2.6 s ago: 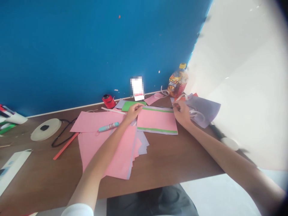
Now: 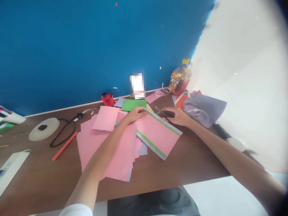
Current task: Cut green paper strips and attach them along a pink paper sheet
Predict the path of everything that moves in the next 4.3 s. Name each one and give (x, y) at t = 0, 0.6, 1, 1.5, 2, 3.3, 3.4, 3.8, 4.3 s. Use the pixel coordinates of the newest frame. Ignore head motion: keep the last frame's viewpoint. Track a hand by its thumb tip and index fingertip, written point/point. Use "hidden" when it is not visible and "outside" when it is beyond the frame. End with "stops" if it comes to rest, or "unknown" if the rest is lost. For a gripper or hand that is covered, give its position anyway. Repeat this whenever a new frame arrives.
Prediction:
pink paper sheet with green strips: (158, 133) (158, 133) (157, 134) (158, 133) (158, 133) (159, 129) (159, 128) (159, 128) (161, 132)
black-handled scissors: (162, 112) (160, 117) (160, 117) (160, 117) (159, 116) (168, 106) (168, 106) (171, 102) (171, 104)
right hand: (168, 120)/(167, 115) (170, 122)/(165, 118) (170, 122)/(165, 119) (170, 121)/(164, 118) (169, 121)/(164, 117) (174, 111)/(174, 107) (175, 111)/(174, 106) (177, 108)/(178, 101) (177, 109)/(177, 105)

